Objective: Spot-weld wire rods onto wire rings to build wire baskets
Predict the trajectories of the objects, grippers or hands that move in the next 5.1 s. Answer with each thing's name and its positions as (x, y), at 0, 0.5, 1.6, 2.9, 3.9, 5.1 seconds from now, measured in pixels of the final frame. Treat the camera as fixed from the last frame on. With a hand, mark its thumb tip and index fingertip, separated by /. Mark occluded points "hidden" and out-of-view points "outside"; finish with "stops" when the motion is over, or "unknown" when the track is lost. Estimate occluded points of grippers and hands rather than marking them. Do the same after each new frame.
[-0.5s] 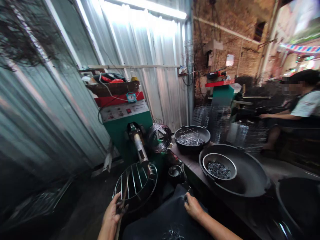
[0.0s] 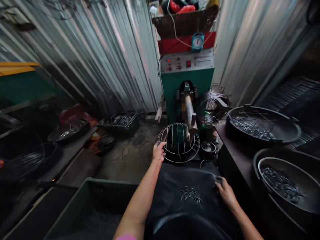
left hand: (166, 142)/(161, 143) (168, 139)/(164, 141) (169, 136)/(166, 139) (169, 135)/(166, 140) (170, 137)/(167, 142) (170, 138)/(166, 139)
right hand: (216, 181)/(215, 179) (195, 152)/(193, 152) (191, 149)/(191, 150) (199, 150)/(198, 148) (207, 171)/(209, 174) (190, 148)/(190, 149)

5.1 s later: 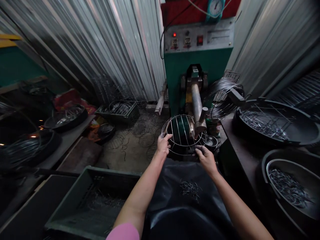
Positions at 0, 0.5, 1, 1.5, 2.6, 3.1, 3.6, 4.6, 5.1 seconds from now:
right hand: (195, 148)/(194, 148) (196, 146)/(195, 146) (196, 144)/(195, 144) (197, 144)/(196, 144) (213, 180)/(211, 175) (213, 181)/(211, 174) (218, 165)/(213, 161) (196, 146)/(194, 145) (196, 144)/(194, 144)

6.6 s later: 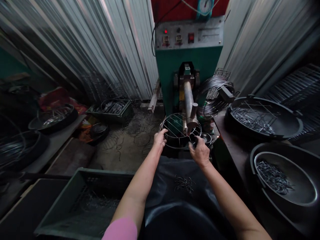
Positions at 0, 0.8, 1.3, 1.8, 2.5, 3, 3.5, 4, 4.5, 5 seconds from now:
left hand: (167, 130)/(163, 133) (167, 131)/(163, 134) (167, 131)/(164, 133) (166, 127)/(164, 133) (157, 155)/(155, 154) (160, 157)/(157, 154) (160, 158)/(157, 155) (164, 133)/(164, 135) unknown
right hand: (190, 142)/(194, 137) (190, 143)/(195, 138) (191, 143)/(194, 140) (203, 164)/(204, 158) (189, 187)/(187, 186) (200, 184)/(199, 186) (201, 183)/(198, 182) (203, 189)/(200, 193) (212, 186)/(210, 187) (189, 147)/(188, 147)

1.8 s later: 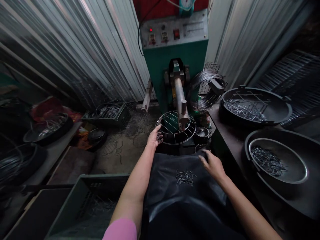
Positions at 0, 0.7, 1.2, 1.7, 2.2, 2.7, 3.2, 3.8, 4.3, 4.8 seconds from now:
left hand: (161, 124)/(160, 130) (156, 152)/(154, 152) (159, 154)/(156, 151) (159, 155)/(156, 152) (160, 130)/(161, 132) unknown
right hand: (200, 155)/(201, 149) (189, 178)/(187, 178) (199, 175)/(199, 177) (200, 174)/(198, 174) (203, 179)/(200, 183) (210, 175)/(209, 176) (185, 141)/(184, 141) (184, 136)/(183, 138) (188, 146)/(186, 143) (185, 139)/(183, 138)

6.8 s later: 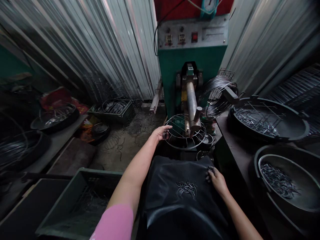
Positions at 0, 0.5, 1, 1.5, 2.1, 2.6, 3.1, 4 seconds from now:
left hand: (171, 127)/(166, 128) (174, 134)/(168, 134) (175, 133)/(168, 133) (174, 133)/(167, 134) (174, 131)/(169, 133) (173, 131)/(169, 134) (162, 143)/(164, 146) (188, 175)/(192, 175)
right hand: (209, 171)/(207, 169) (190, 148)/(187, 148) (192, 146)/(190, 146) (191, 146)/(189, 145) (191, 143)/(189, 143) (201, 180)/(198, 177) (189, 190)/(189, 190) (189, 191)/(186, 190)

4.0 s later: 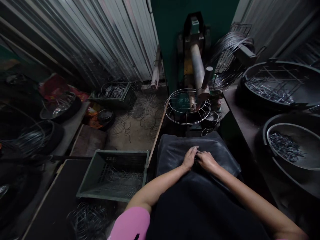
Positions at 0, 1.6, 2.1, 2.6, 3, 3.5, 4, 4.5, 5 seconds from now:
right hand: (197, 160)/(193, 159) (211, 154)/(210, 153) (213, 154)/(213, 153) (213, 163)/(211, 164) (211, 157)/(206, 153) (218, 155)/(216, 155) (198, 117)/(197, 117) stops

